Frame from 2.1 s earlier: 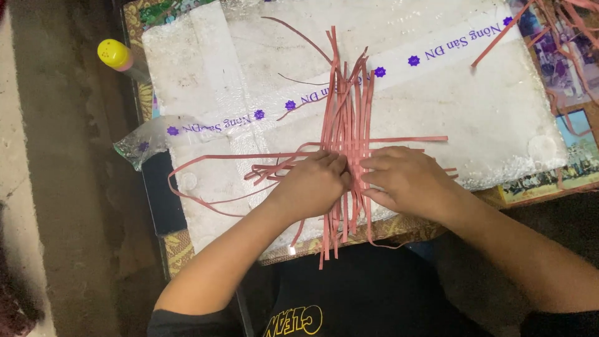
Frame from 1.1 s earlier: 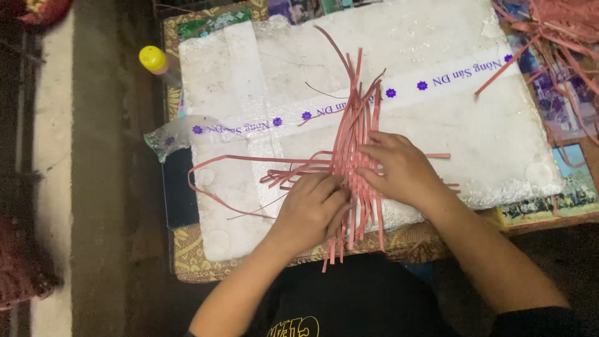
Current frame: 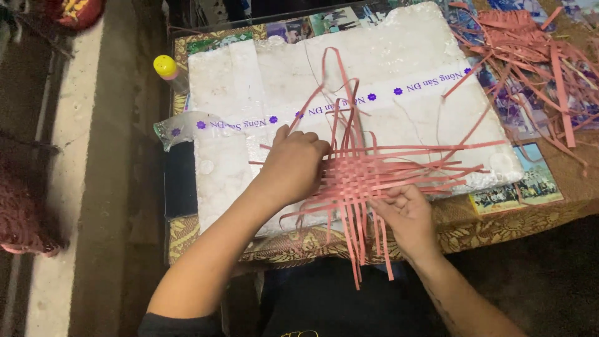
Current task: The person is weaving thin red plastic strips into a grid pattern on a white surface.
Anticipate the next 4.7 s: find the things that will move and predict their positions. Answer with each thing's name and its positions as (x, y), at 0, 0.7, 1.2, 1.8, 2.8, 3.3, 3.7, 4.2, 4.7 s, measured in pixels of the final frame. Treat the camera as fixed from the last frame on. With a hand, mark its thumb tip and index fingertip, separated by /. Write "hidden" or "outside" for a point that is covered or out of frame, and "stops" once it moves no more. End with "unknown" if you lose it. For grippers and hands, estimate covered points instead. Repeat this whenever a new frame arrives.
red plastic strip weaving: (352, 178) (338, 177) (331, 172) (333, 170) (337, 180) stops
left hand: (319, 168)/(326, 156) (312, 178)/(315, 160) (329, 178)/(319, 153) (331, 179)/(319, 160) (333, 183)/(322, 164) (335, 179)/(336, 161) (339, 174)/(339, 157) (339, 174)/(339, 154) (341, 177)/(347, 161)
right hand: (374, 199)/(389, 190) (354, 176)/(351, 163) (340, 165)/(338, 154) (341, 164)/(340, 159) (351, 171)/(356, 156) (358, 201)/(359, 159) (357, 202)/(350, 157) (351, 206)/(345, 158) (361, 187)/(364, 162)

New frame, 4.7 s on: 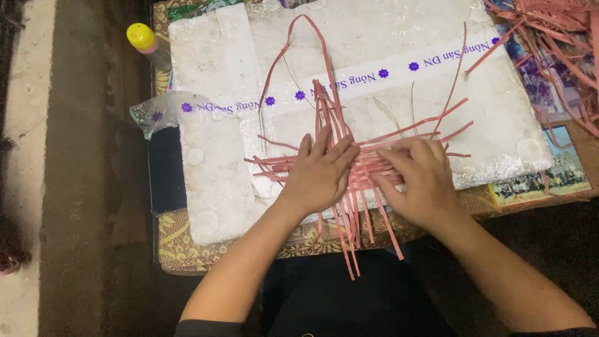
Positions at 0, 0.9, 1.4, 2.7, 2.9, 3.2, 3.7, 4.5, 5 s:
left hand: (349, 168)/(356, 149) (348, 166)/(353, 148) (347, 164)/(353, 148) (349, 169)/(357, 150) (357, 170)/(358, 145) (357, 170)/(358, 145) (356, 169)/(355, 148) (327, 158)/(344, 129) (357, 177)/(341, 147)
right hand: (372, 180)/(376, 152) (383, 173)/(368, 159) (384, 173)/(368, 160) (377, 191)/(377, 161) (376, 214)/(377, 192) (375, 211)/(376, 189) (375, 210)/(376, 192) (357, 184)/(353, 153) (360, 185)/(353, 155)

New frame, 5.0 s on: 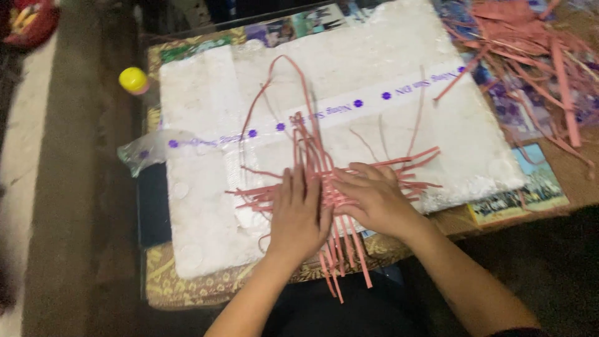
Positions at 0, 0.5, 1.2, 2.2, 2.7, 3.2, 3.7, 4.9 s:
single thin red plastic strip: hidden hidden hidden outside outside (467, 126) (360, 213) (363, 202)
left hand: (332, 206)/(317, 177) (333, 209)/(318, 179) (337, 213)/(323, 181) (335, 213)/(322, 189) (335, 212)/(322, 187) (326, 221)/(318, 196) (313, 237)/(306, 227) (298, 226)/(297, 217)
right hand: (338, 212)/(329, 183) (338, 211)/(331, 186) (561, 139)/(556, 133) (564, 119)/(572, 104) (592, 69)/(596, 67) (474, 125)/(469, 118) (379, 217)/(381, 210) (375, 202)/(371, 197)

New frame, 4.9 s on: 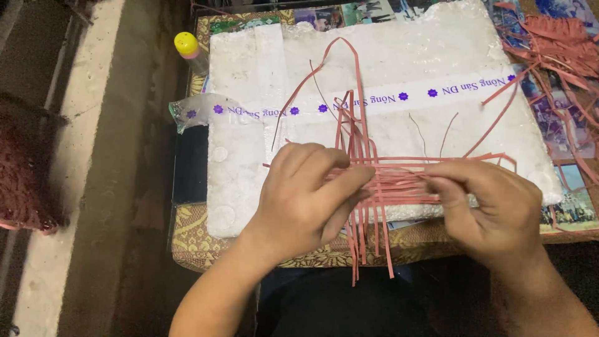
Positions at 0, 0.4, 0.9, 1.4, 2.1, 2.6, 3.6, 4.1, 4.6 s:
single thin red plastic strip: (431, 171) (425, 177) (429, 168) (434, 162) (437, 157) (443, 151) (434, 154) (435, 156) (431, 159)
left hand: (366, 183)/(367, 173) (353, 194)/(351, 190) (363, 150)/(364, 147) (362, 140)/(365, 138) (355, 153)/(361, 145) (352, 153)/(358, 150) (349, 150)/(363, 146) (358, 152)/(357, 148) (345, 141)/(348, 137)
right hand: (435, 177)/(430, 172) (439, 185)/(432, 179) (404, 164)/(399, 163) (391, 161)/(386, 160) (408, 154)/(399, 152) (413, 150)/(406, 146) (394, 156)/(386, 156) (394, 160)/(386, 160) (386, 157)/(380, 159)

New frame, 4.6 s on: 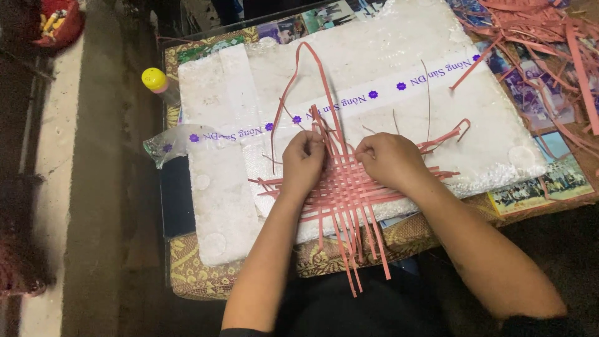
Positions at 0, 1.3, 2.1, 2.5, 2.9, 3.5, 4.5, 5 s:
left hand: (321, 148)/(324, 143) (326, 167)/(325, 164) (316, 159)/(328, 155) (322, 162)/(330, 152) (321, 164)/(324, 160) (316, 160)/(320, 150) (315, 157)/(318, 154) (322, 148)/(318, 149)
right hand: (363, 157)/(359, 159) (358, 165)/(361, 165) (357, 162)/(359, 162) (353, 159)/(352, 155) (367, 162)/(365, 158) (351, 151)/(349, 150) (331, 162)/(329, 163) (330, 164)/(328, 165)

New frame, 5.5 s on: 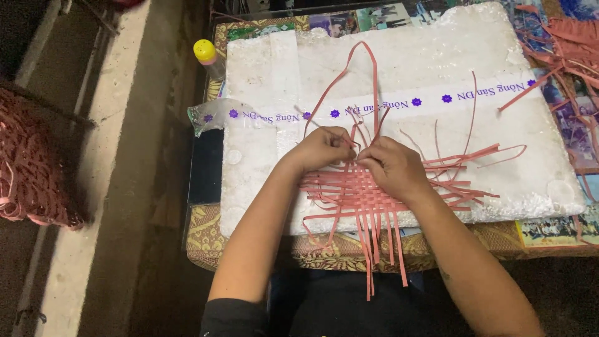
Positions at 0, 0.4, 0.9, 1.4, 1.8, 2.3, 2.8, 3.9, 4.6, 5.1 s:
single thin red plastic strip: (432, 165) (431, 165) (430, 164) (417, 168) (391, 166) (388, 170) (384, 160) stops
left hand: (352, 156)/(353, 153) (353, 164)/(345, 159) (342, 160)/(346, 157) (333, 169)/(332, 170) (299, 177)/(298, 179) (293, 182)/(291, 179) (374, 235)/(344, 210) (340, 218)/(329, 204) (347, 213)/(337, 207) (361, 218)/(343, 212)
right hand: (361, 159)/(361, 161) (362, 159)/(362, 159) (360, 162)/(360, 157) (355, 183)/(372, 152) (355, 181)/(368, 154) (361, 183)/(379, 159) (362, 178)/(375, 161) (351, 179)/(349, 168) (352, 178)/(348, 180) (359, 189)/(346, 192)

